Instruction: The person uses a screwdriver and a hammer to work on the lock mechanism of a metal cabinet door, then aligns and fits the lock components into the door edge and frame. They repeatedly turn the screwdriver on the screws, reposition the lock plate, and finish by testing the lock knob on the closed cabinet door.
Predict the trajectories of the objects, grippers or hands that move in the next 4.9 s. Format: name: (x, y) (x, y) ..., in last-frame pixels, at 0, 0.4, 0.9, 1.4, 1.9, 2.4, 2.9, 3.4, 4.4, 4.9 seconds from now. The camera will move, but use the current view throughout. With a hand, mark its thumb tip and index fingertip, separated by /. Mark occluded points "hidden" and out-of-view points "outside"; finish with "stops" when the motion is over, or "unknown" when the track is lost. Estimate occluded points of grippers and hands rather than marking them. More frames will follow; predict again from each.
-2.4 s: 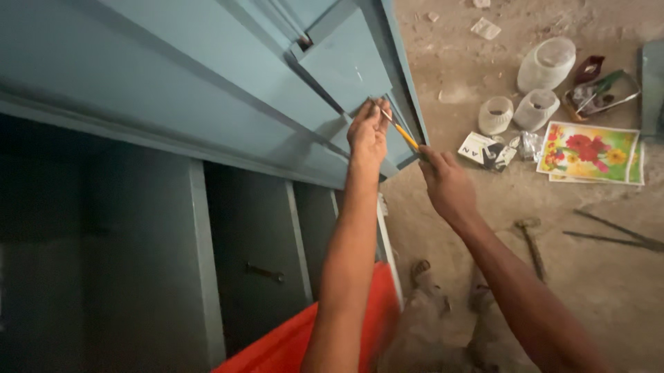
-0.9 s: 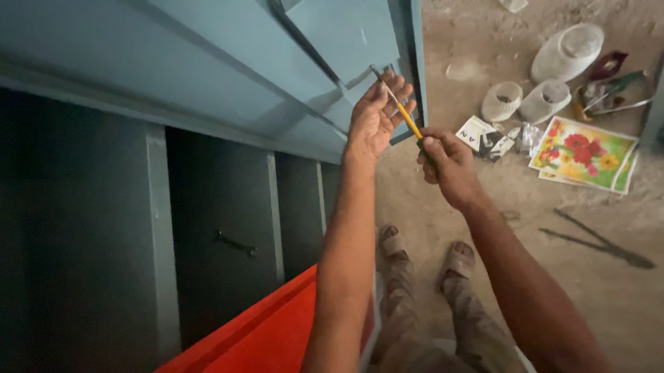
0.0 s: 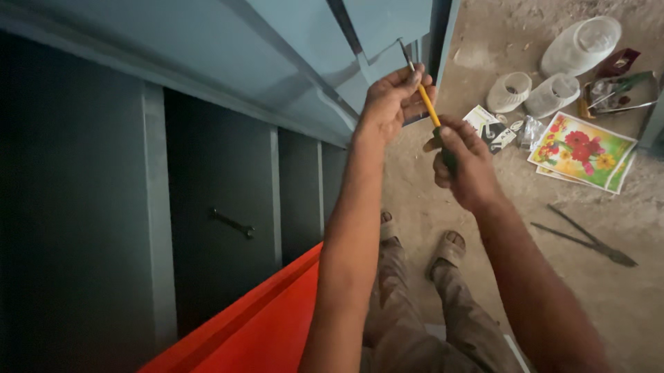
yellow and green screwdriver: (430, 108) (429, 103) (432, 100) (436, 97) (451, 73) (446, 52) (447, 58) (454, 46) (445, 33) (315, 81)
blue-grey metal cabinet door: (280, 52) (280, 52) (280, 52) (280, 52) (280, 52) (280, 52) (280, 52) (280, 52) (280, 52) (232, 7)
left hand: (417, 75)/(423, 71) (420, 72)/(425, 72) (425, 79)/(432, 73) (408, 49)/(412, 37) (392, 5)/outside outside outside outside outside outside
right hand: (442, 138)/(442, 125) (436, 140)/(449, 126) (441, 134)/(449, 125) (446, 130)/(452, 121) (460, 124)/(478, 106) (457, 101)/(470, 78) (461, 100)/(473, 79) (477, 84)/(483, 70) (467, 94)/(460, 61) outside

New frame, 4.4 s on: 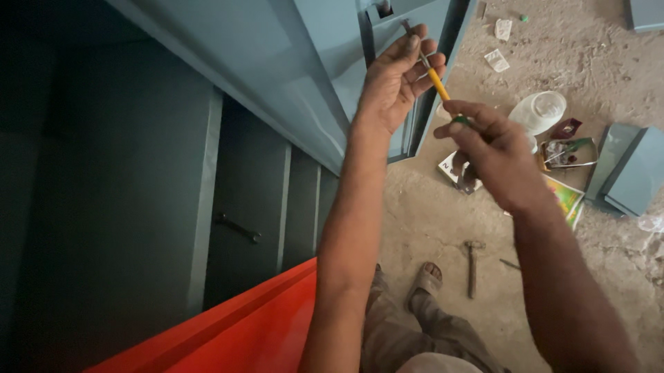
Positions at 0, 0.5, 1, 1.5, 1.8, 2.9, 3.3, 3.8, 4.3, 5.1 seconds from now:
yellow and green screwdriver: (439, 86) (331, 111) (307, 82) (312, 82) (306, 74) (311, 73) (312, 72) (312, 73) (315, 77) (387, 125)
blue-grey metal cabinet door: (311, 67) (292, 44) (276, 28) (279, 19) (280, 29) (283, 35) (279, 36) (280, 40) (285, 46) (268, 24)
left hand: (410, 43)/(421, 32) (392, 28)/(374, 40) (394, 26)/(381, 31) (395, 26)/(383, 28) (387, 18)/(374, 14) (391, 14)/(377, 19) (392, 13)/(378, 18) (391, 13)/(377, 19) (395, 15)/(380, 21) (396, 50)/(394, 54)
right hand: (456, 132)/(450, 108) (405, 50)/(413, 39) (410, 28)/(405, 31) (415, 28)/(407, 31) (401, 25)/(402, 22) (408, 19)/(409, 19) (416, 19)/(413, 21) (415, 16)/(413, 13) (412, 22)/(413, 19) (383, 134)/(386, 115)

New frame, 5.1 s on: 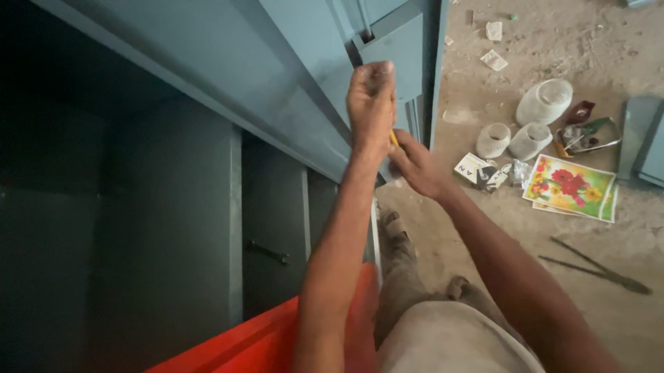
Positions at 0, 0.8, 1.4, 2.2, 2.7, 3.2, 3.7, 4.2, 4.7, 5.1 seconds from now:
yellow and green screwdriver: (393, 137) (424, 96) (432, 94) (423, 82) (428, 86) (417, 84) (420, 84) (419, 89) stops
left hand: (388, 68)/(387, 72) (389, 68)/(385, 58) (397, 65)/(393, 53) (384, 59)/(385, 48) (385, 59)/(385, 50) (390, 69)/(399, 57) (394, 62)/(402, 56) (393, 65)/(401, 60) (392, 58)/(400, 54) (397, 52)/(404, 50)
right hand: (391, 146)/(391, 128) (442, 126)/(443, 107) (448, 124)/(450, 109) (442, 109)/(442, 95) (448, 115)/(444, 104) (436, 103)/(435, 94) (434, 118)/(435, 99) (437, 124)/(440, 103) (433, 123)/(435, 103) (443, 125)/(441, 106)

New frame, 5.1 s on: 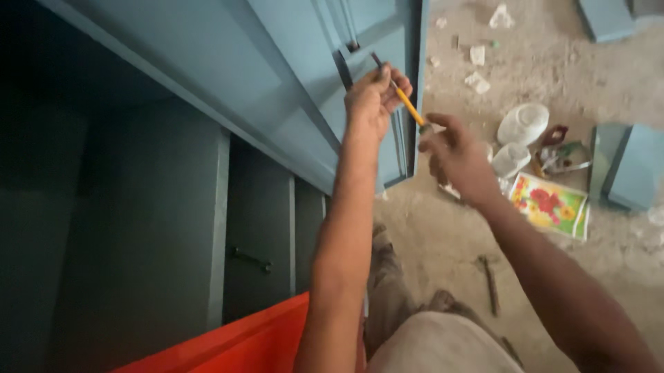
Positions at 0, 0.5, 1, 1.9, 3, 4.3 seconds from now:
yellow and green screwdriver: (408, 105) (413, 99) (413, 106) (388, 160) stops
left hand: (386, 68)/(393, 67) (389, 60)/(397, 54) (369, 73)/(374, 65) (375, 119)/(374, 109) (371, 126)/(371, 118) (368, 131)/(373, 130)
right hand: (428, 139)/(426, 121) (428, 132)/(431, 110) (429, 139)/(431, 126) (391, 184)/(399, 172) (386, 188)/(393, 176) (393, 185)/(393, 177)

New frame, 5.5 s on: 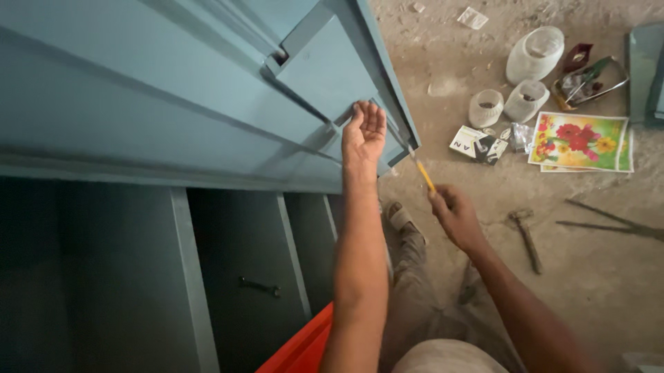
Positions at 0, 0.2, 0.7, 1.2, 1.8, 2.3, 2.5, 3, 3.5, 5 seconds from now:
yellow and green screwdriver: (424, 174) (420, 169) (383, 143) (381, 147) (382, 145) (385, 144) (386, 148) (382, 154) (258, 220) hidden
red metal cabinet door: (308, 347) (308, 347) (308, 347) (308, 347) (308, 347) (308, 347) (308, 347) (308, 347) outside outside
left hand: (355, 97)/(360, 97) (354, 98)/(359, 97) (356, 113)/(355, 102) (358, 115)/(358, 104) (357, 112)/(355, 103) (361, 110)/(360, 103) (363, 114)/(366, 107) (362, 168)/(361, 167) (383, 263)/(375, 266) (114, 326)/(9, 370)
right hand: (429, 193)/(429, 189) (424, 193)/(428, 181) (395, 171)/(398, 155) (391, 177)/(393, 160) (399, 166)/(395, 156) (392, 172)/(396, 156) (398, 168)/(395, 158) (402, 175)/(406, 162) (299, 220)/(276, 205) outside

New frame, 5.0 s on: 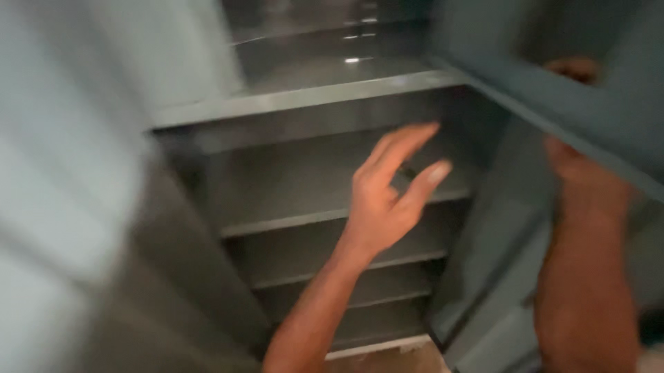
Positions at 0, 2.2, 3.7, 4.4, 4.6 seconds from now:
blue-grey metal cabinet door: (539, 207) (397, 242) stops
left hand: (435, 176)/(421, 139) (510, 261)/(517, 235) outside outside outside
right hand: (570, 74)/(583, 64) outside outside outside outside

